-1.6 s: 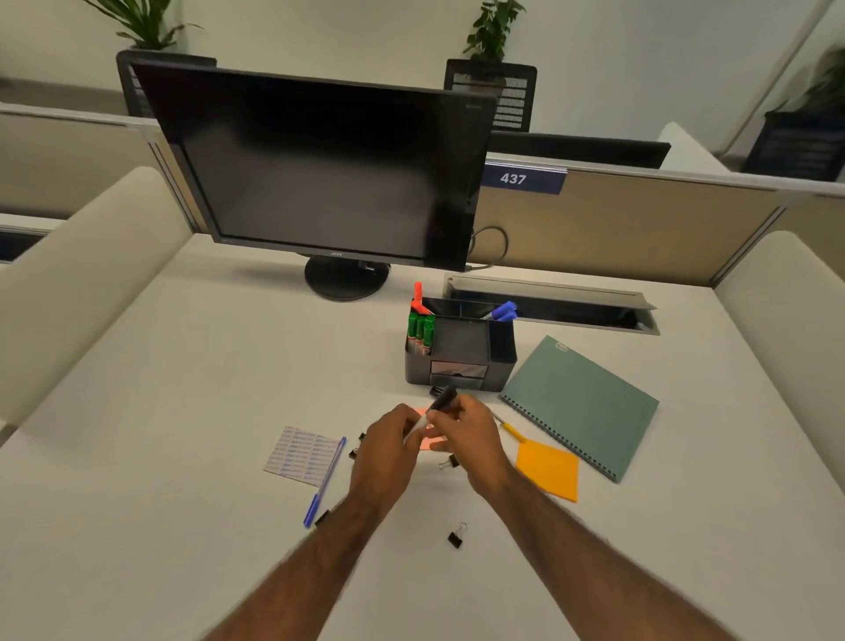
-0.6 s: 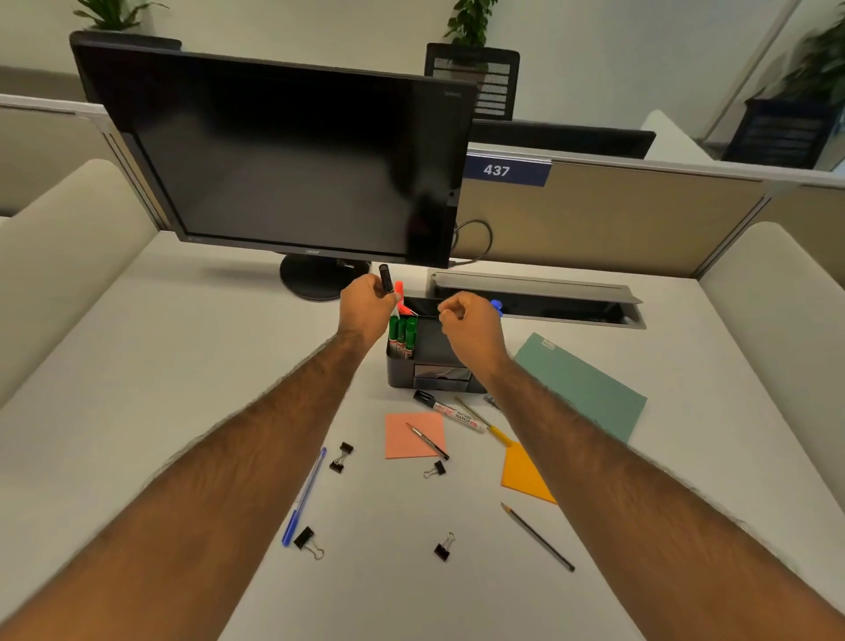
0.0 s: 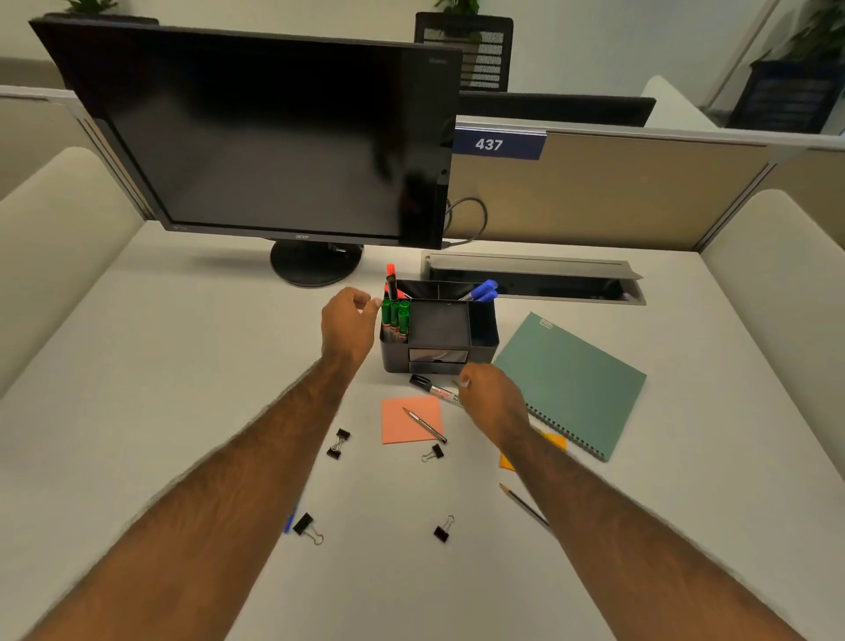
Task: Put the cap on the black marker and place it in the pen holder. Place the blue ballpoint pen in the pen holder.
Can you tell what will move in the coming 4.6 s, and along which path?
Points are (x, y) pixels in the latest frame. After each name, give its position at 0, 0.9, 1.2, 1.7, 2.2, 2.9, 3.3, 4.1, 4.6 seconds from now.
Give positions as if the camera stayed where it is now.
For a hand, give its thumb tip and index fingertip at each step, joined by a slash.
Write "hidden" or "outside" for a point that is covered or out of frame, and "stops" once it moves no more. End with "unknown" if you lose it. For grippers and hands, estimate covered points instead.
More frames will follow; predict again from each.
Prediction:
black-capped white marker: (441, 391) (433, 399) (427, 378) (395, 263) (392, 281) hidden hidden hidden hidden
blue ballpoint pen: (289, 521) (289, 521) (289, 521) (289, 521) (289, 521) (289, 521) (306, 481) (368, 461) (462, 305)
left hand: (375, 298)/(367, 300) (417, 385)/(407, 385) (418, 359)/(414, 361) (381, 245)/(376, 248) (389, 278)/(379, 278) (330, 386)/(329, 396) (312, 469)/(301, 467) (367, 420)/(356, 399) (454, 305)/(460, 310)
right hand: (468, 383)/(465, 388) (445, 418)/(449, 409) (442, 406)/(442, 399) (456, 404)/(455, 399) (474, 406)/(473, 403) (461, 415)/(460, 412) (450, 431)/(446, 430) (373, 465)/(370, 435) (455, 310)/(450, 303)

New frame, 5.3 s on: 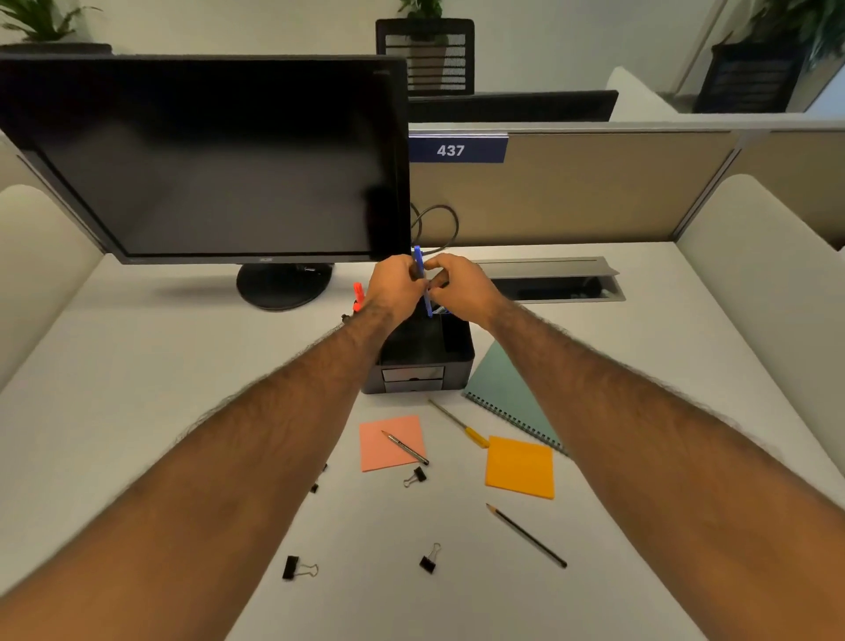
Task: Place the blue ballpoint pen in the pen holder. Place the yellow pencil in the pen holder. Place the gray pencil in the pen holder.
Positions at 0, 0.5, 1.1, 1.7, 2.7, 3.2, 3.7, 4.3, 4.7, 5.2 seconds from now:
blue ballpoint pen: (422, 280) (423, 296) (452, 306) (452, 306) hidden hidden hidden hidden hidden hidden
yellow pen: (459, 423) (459, 423) (459, 423) (459, 430) (431, 288) (438, 306) (447, 304) stops
pink sticky note pad: (392, 443) (392, 443) (392, 443) (392, 443) (392, 443) (392, 443) (392, 443) (399, 475) (400, 486) (396, 488)
short gray pencil: (405, 447) (405, 447) (405, 447) (405, 447) (405, 447) (405, 447) (405, 447) (400, 491) (398, 516) (411, 527)
left hand: (420, 280)/(420, 276) (416, 277)/(412, 266) (439, 401)/(446, 397) (401, 515)/(381, 467) (386, 507)/(367, 462) (388, 501)/(367, 458) (397, 517)/(378, 467) (402, 550)/(384, 495) (316, 528)/(329, 498) (246, 512)/(245, 466)
right hand: (428, 291)/(425, 266) (430, 285)/(427, 260) (466, 409)/(458, 405) (484, 440)/(486, 432) (444, 266)/(444, 263) (439, 273)/(435, 272) (415, 434)/(413, 425) (413, 490)/(414, 484) (420, 520)/(415, 516) (426, 481)/(417, 479)

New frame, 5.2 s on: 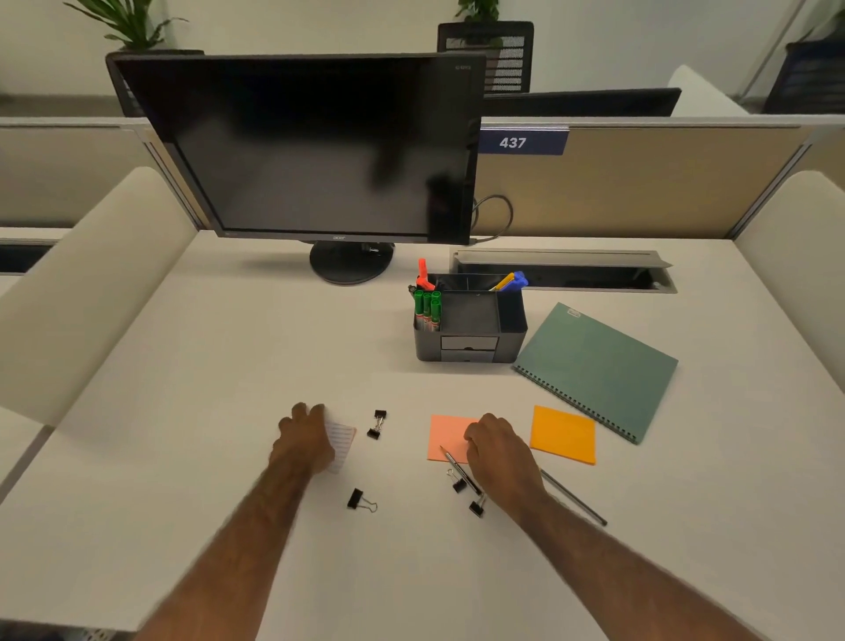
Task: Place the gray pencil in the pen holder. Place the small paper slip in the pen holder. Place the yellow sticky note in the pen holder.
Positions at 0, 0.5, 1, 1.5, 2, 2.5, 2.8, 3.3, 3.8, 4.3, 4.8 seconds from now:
small printed paper slip: (335, 445) (329, 438) (420, 368) (525, 279) (525, 289) (526, 310) (522, 312) (522, 312) (522, 312) (522, 312) hidden
yellow sticky note pad: (564, 435) (564, 435) (564, 435) (564, 435) (564, 435) (564, 435) (564, 435) (565, 437) (549, 421) (540, 341) (538, 293)
left hand: (320, 449)/(318, 412) (313, 434)/(301, 420) (399, 365)/(395, 367) (524, 272)/(540, 297) (523, 264)/(530, 295) (528, 298)/(532, 320) (531, 381)/(532, 394) (548, 418)/(532, 410) (527, 407)/(525, 411) (505, 333)/(508, 335) (506, 317)/(511, 309)
right hand: (478, 436)/(469, 435) (474, 427)/(468, 428) (444, 375)/(444, 376) (517, 283)/(519, 296) (519, 295)/(516, 306) (571, 321)/(564, 325) (614, 392)/(603, 402) (588, 438)/(597, 432) (569, 429)/(577, 422) (565, 362)/(565, 368) (557, 290)/(560, 295)

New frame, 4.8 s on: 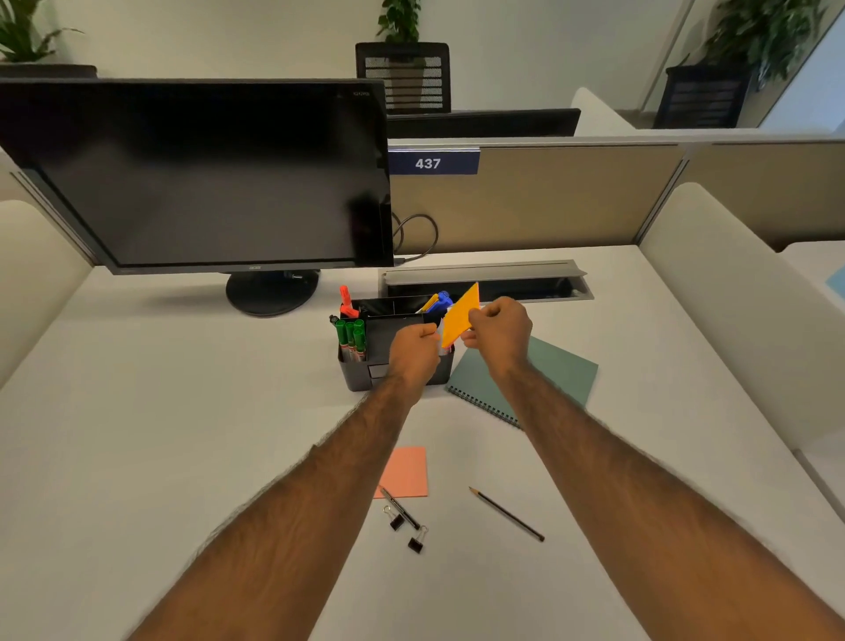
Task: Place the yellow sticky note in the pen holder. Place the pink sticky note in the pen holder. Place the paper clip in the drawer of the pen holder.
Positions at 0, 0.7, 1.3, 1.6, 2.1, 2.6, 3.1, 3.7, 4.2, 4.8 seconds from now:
yellow sticky note pad: (459, 315) (445, 330) (439, 340) (439, 340) (439, 340) (439, 340) hidden hidden hidden hidden
pink sticky note pad: (404, 472) (404, 472) (404, 472) (395, 475) (392, 461) (412, 388) (448, 320) (441, 336) stops
long gray pencil: (507, 514) (507, 514) (507, 514) (507, 514) (507, 514) (507, 514) (507, 514) (507, 514) (481, 496) (442, 390)
left hand: (432, 340)/(437, 331) (436, 349)/(447, 334) (360, 459)/(358, 451) (368, 464)/(360, 449) (365, 446)/(366, 450) (381, 389)/(384, 375) (440, 336)/(450, 328) (431, 384)/(444, 371) (345, 518)/(370, 480) (384, 445)/(399, 414)
right hand: (477, 311)/(480, 315) (457, 332)/(457, 338) (440, 451)/(439, 445) (421, 467)/(423, 470) (422, 453)/(427, 444) (441, 376)/(441, 377) (460, 311)/(459, 310) (479, 366)/(471, 364) (505, 519)/(495, 516) (441, 399)/(442, 403)

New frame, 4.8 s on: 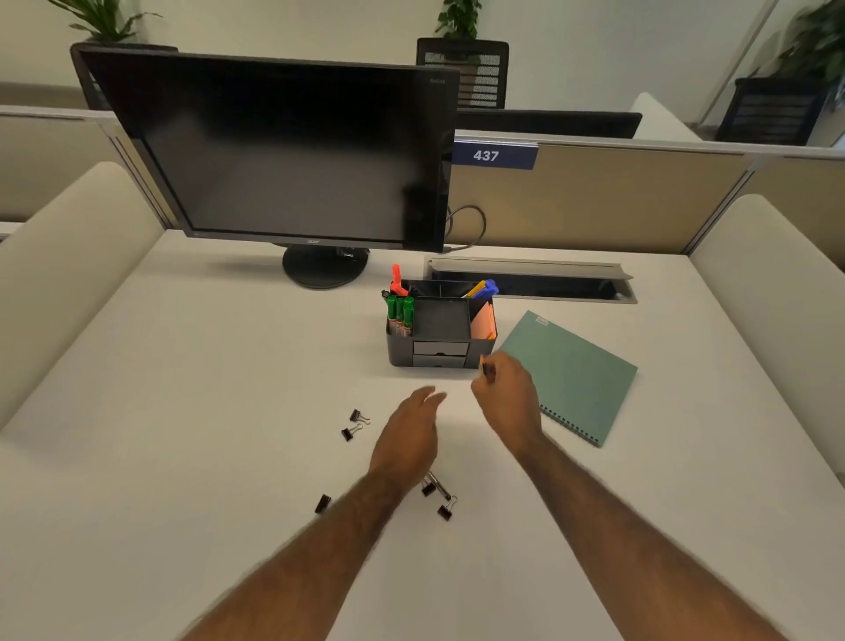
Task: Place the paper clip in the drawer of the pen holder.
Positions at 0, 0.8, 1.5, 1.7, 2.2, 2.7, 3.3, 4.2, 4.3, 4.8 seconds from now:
long gray pencil: (486, 369) (491, 326) hidden hidden hidden hidden hidden hidden hidden hidden
short gray pencil: (438, 485) (438, 485) (437, 475) (445, 462) (475, 282) hidden hidden hidden hidden hidden
left hand: (425, 415)/(441, 389) (478, 327)/(491, 312) (428, 458)/(436, 454) (424, 448)/(424, 454) (465, 274)/(464, 272) (478, 296)/(484, 284) (386, 411)/(400, 397) (392, 355)/(433, 354) (393, 356)/(433, 353) (397, 371)/(427, 374)
right hand: (484, 378)/(485, 381) (494, 306)/(495, 302) (483, 468)/(475, 463) (482, 467)/(476, 463) (482, 471)/(475, 471) stops

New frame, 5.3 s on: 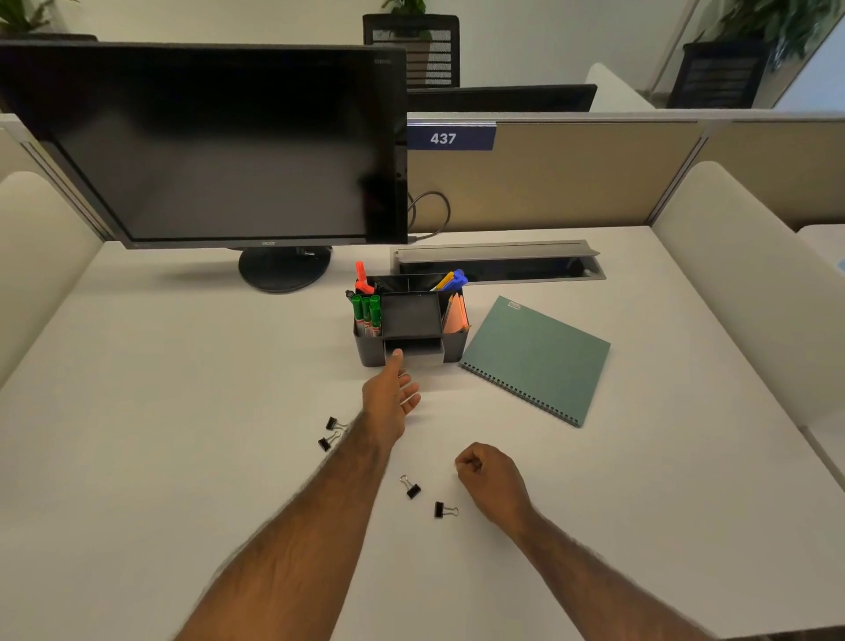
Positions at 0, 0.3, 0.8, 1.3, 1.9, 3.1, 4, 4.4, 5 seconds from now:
small black binder clip: (412, 489) (412, 489) (412, 489) (408, 478) (419, 346) (424, 366) (424, 366) (424, 366) hidden
small black binder clip: (442, 510) (442, 510) (442, 510) (442, 510) (442, 510) (442, 510) (436, 499) (424, 445) (418, 362)
large black binder clip: (309, 521) (309, 521) (309, 521) (312, 522) (315, 525) (413, 368) stops
left hand: (401, 349)/(405, 370) (401, 363)/(406, 381) (310, 428)/(320, 427) (336, 509)/(330, 502) (307, 530)/(317, 503) (355, 374)/(361, 365) (332, 454)/(318, 440) (325, 449)/(320, 443) (324, 450)/(317, 443)
right hand: (465, 468)/(457, 469) (464, 469)/(456, 470) (438, 473)/(437, 468) (416, 476)/(419, 473) (415, 346)/(421, 341) (465, 412)/(464, 410) (438, 502)/(441, 495) (420, 453)/(427, 446) (425, 350)/(428, 347)

